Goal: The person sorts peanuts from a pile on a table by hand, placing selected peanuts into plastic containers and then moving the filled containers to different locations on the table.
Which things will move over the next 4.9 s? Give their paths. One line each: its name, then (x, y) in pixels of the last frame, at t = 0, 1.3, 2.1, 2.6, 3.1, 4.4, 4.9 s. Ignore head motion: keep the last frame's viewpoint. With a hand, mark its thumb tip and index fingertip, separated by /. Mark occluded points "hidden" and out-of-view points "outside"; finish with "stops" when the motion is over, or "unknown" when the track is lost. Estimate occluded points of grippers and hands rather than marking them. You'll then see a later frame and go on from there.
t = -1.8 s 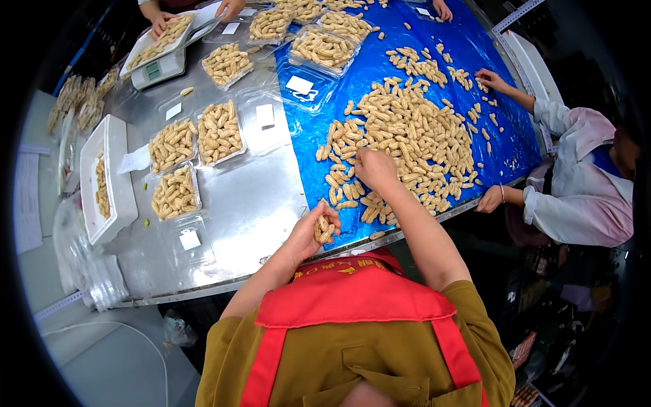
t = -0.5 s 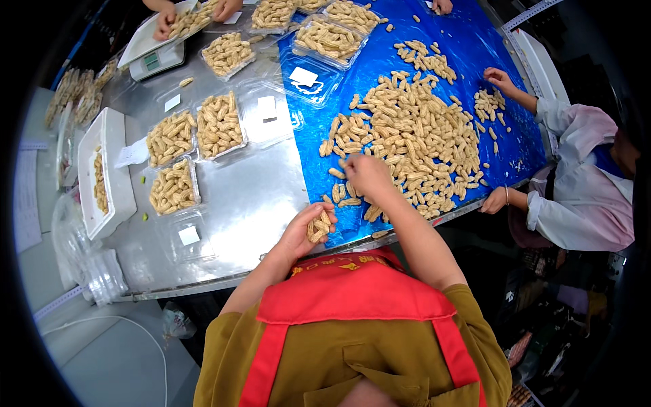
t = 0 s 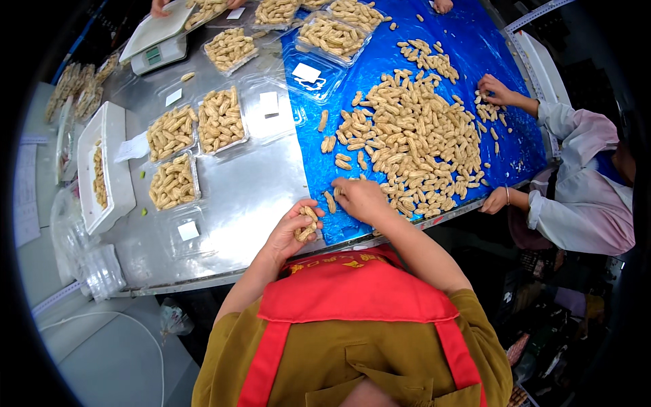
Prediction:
handful of peanuts: (306, 224) (304, 230) (325, 205) (376, 176) (423, 150) hidden (499, 105)
left hand: (310, 216)/(315, 203) (304, 207)/(315, 203) (324, 175)/(345, 179) (383, 202)/(392, 184) (332, 152)/(331, 133) (321, 165)/(317, 143) (331, 159)/(325, 140)
right hand: (342, 190)/(341, 183) (339, 195)/(347, 193) (351, 182)/(341, 192) (372, 167)/(347, 160) (429, 143)/(419, 132) (498, 99)/(492, 96) (413, 189)/(417, 181)

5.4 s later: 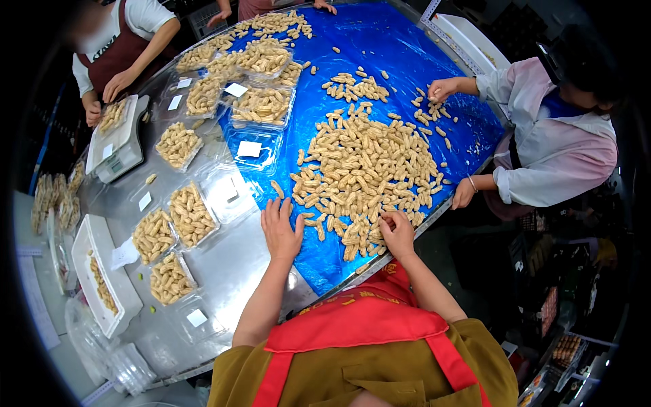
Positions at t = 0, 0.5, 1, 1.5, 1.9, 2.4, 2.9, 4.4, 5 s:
large pile of peanuts: (366, 173) (366, 173) (366, 173) (366, 173) (366, 173) (366, 173) (366, 173) (366, 164) (366, 156)
left hand: (300, 218)/(287, 201) (298, 216)/(286, 199) (289, 217)/(279, 200) (355, 271)/(351, 267) (358, 269)/(353, 266) (353, 269)/(357, 261) (337, 228)/(337, 218) (331, 222)/(324, 198) (327, 218)/(323, 196)
right hand: (380, 222)/(383, 216) (386, 221)/(387, 210) (387, 235)/(388, 228) (394, 216)/(394, 212) (376, 228)/(378, 225) (391, 209)/(392, 201) (415, 172)/(418, 156) (347, 169)/(344, 154) (365, 180)/(364, 165)

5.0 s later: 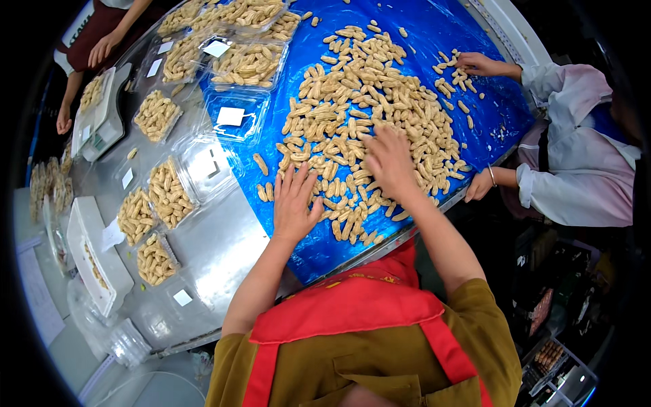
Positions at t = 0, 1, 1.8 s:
left hand: (319, 199)/(315, 172) (284, 203)/(287, 192) (293, 199)/(298, 189)
right hand: (368, 156)/(368, 138) (349, 144)/(344, 138) (317, 159)/(324, 153)

